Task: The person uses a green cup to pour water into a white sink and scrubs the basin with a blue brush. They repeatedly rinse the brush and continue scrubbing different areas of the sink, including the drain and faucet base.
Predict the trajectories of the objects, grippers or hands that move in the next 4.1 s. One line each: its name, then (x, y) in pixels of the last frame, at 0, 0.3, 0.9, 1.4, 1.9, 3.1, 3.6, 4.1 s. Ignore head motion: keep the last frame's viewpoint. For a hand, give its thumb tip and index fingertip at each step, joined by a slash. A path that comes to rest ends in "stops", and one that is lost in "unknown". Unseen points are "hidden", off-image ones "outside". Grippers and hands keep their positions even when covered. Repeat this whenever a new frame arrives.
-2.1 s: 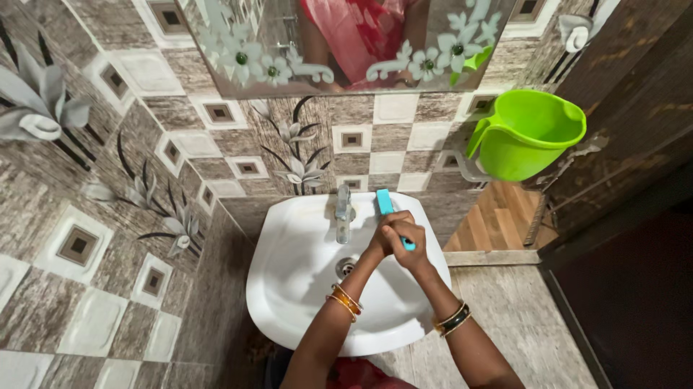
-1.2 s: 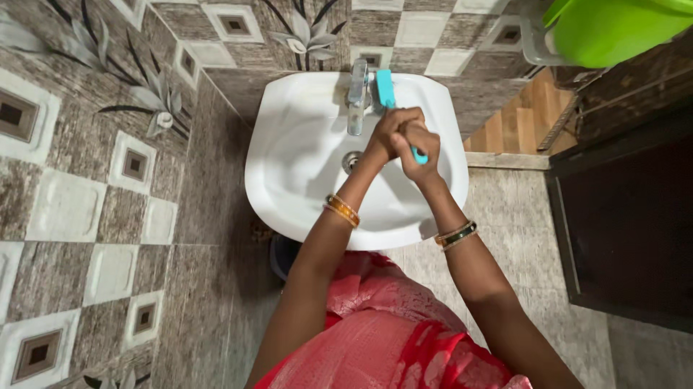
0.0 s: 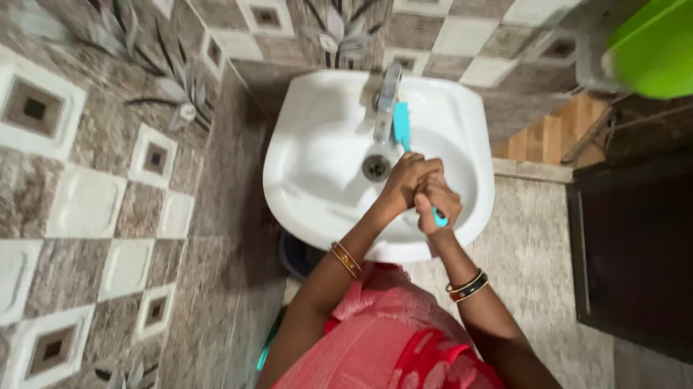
blue scrub brush: (415, 162) (414, 162) (380, 236) (358, 214) (366, 197) (379, 210) (418, 219) (473, 188)
left hand: (436, 182)/(430, 178) (435, 183)/(433, 178) (402, 249)/(397, 239) (386, 224)/(386, 215) (284, 185)/(267, 162) stops
right hand: (419, 192)/(422, 205) (426, 186)/(427, 203) (382, 252)/(392, 264) (374, 225)/(372, 232) (354, 217)/(360, 192) (333, 219)/(330, 199) (368, 233)/(365, 214) (410, 222)/(417, 205)

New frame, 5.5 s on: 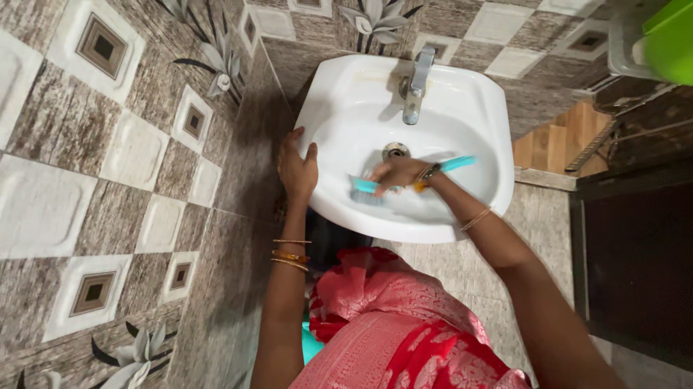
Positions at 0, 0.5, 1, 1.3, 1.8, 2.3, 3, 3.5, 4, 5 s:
blue scrub brush: (415, 174) (411, 174) (403, 174) (393, 172) (365, 172) (350, 93) (365, 120) (394, 136) (391, 140) (397, 141)
left hand: (313, 145)/(300, 128) (289, 137)/(296, 129) (282, 135)/(295, 127) (281, 135)/(291, 127) (259, 142)/(278, 122) (255, 149)/(256, 129) (292, 137)/(293, 116) (298, 139)/(295, 118) (304, 140)/(299, 120) (307, 138)/(299, 118)
right hand: (376, 197)/(372, 188) (377, 199)/(367, 191) (366, 193)/(360, 185) (347, 182)/(346, 167) (315, 162)/(321, 135) (311, 97)/(312, 86) (335, 108)/(326, 77) (365, 112)/(364, 82) (361, 125)/(349, 104) (365, 129)/(352, 116)

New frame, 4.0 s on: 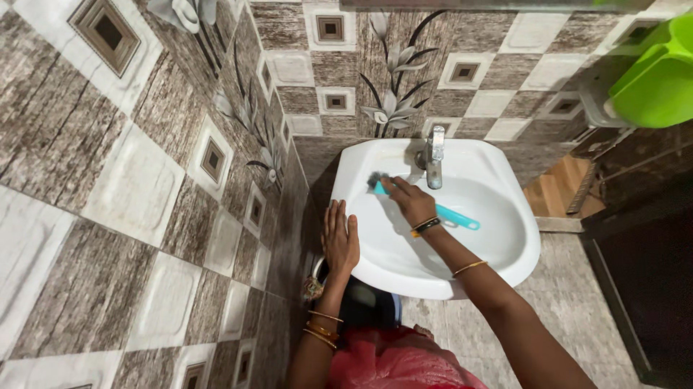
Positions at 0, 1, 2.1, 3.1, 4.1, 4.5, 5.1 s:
blue scrub brush: (427, 206) (430, 206) (441, 206) (495, 213) (484, 251) (522, 222) (525, 224)
left hand: (354, 218)/(343, 201) (356, 216)/(343, 200) (354, 216)/(344, 201) (360, 225)/(344, 205) (358, 228)/(345, 205) (353, 230)/(345, 201) (351, 236)/(346, 203)
right hand: (396, 198)/(384, 182) (398, 200)/(385, 191) (403, 203)/(393, 190) (466, 210)/(453, 199) (430, 249)/(438, 236) (475, 228)/(472, 215) (473, 240)/(480, 234)

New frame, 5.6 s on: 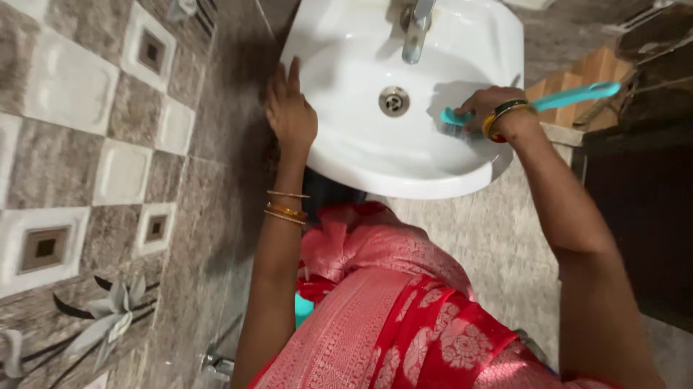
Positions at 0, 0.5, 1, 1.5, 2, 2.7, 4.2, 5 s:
blue scrub brush: (527, 106) (543, 105) (479, 109) (418, 116) (409, 97) (399, 128) (361, 103) (396, 95)
left hand: (300, 99)/(293, 60) (300, 88)/(294, 49) (311, 72)/(294, 48) (307, 72)/(294, 52) (304, 75)/(295, 59) (282, 74)/(291, 63) (271, 79)/(284, 63) (274, 87)/(284, 71)
right hand: (458, 136)/(456, 119) (469, 151)/(458, 138) (426, 150)/(411, 135) (375, 138)/(364, 123) (363, 105)/(361, 82) (356, 145)/(343, 123) (327, 112)/(320, 92) (359, 68)/(375, 52)

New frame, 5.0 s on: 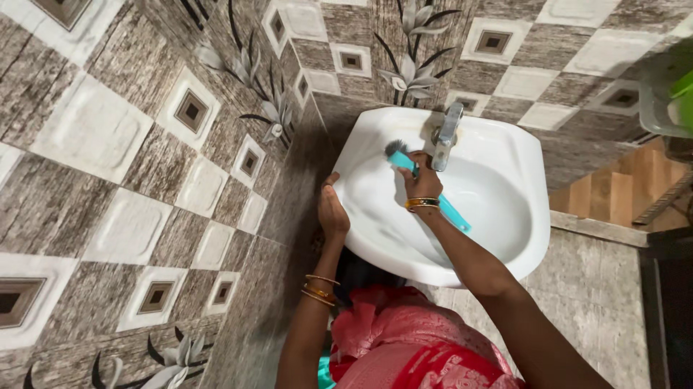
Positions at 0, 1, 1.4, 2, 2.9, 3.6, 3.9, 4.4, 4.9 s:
blue scrub brush: (430, 192) (489, 191) (539, 213) (485, 218) (513, 220) (563, 222) (540, 176) (529, 161) (525, 153)
left hand: (328, 187)/(336, 174) (352, 197)/(342, 176) (354, 197)/(341, 175) (381, 210)/(384, 195) (517, 248)/(500, 220) (544, 229)/(549, 198) (536, 178)/(530, 159) (519, 169)/(509, 153) (511, 160)/(497, 141)
right hand: (398, 170)/(411, 158) (451, 185)/(443, 177) (501, 222)/(499, 217) (512, 239)/(500, 218) (513, 222)/(520, 234) (567, 236)/(564, 245) (544, 181)/(546, 197) (558, 159)/(546, 179) (561, 148)/(542, 168)

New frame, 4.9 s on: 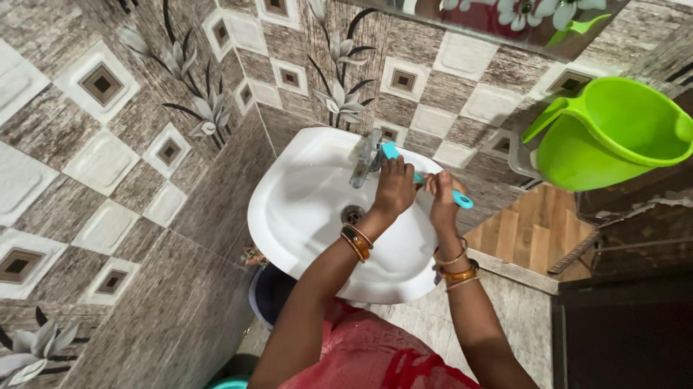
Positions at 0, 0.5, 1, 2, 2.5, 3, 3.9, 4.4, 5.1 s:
blue scrub brush: (424, 178) (411, 181) (407, 180) (429, 197) (423, 186) (409, 178) (390, 183) (392, 182) (393, 197)
left hand: (417, 185)/(406, 167) (410, 186)/(401, 171) (411, 184)/(405, 179) (430, 199)/(425, 194) (430, 194)/(422, 190) (407, 183)/(402, 176) (387, 182)/(381, 183) (387, 183)/(381, 186) (400, 198)/(399, 188)
right hand: (447, 174)/(434, 191) (419, 181)/(410, 192) (410, 183)/(407, 193) (426, 201)/(433, 217) (417, 188)/(424, 204) (408, 181)/(411, 195) (395, 183)/(385, 190) (395, 181)/(385, 191) (390, 205)/(391, 217)

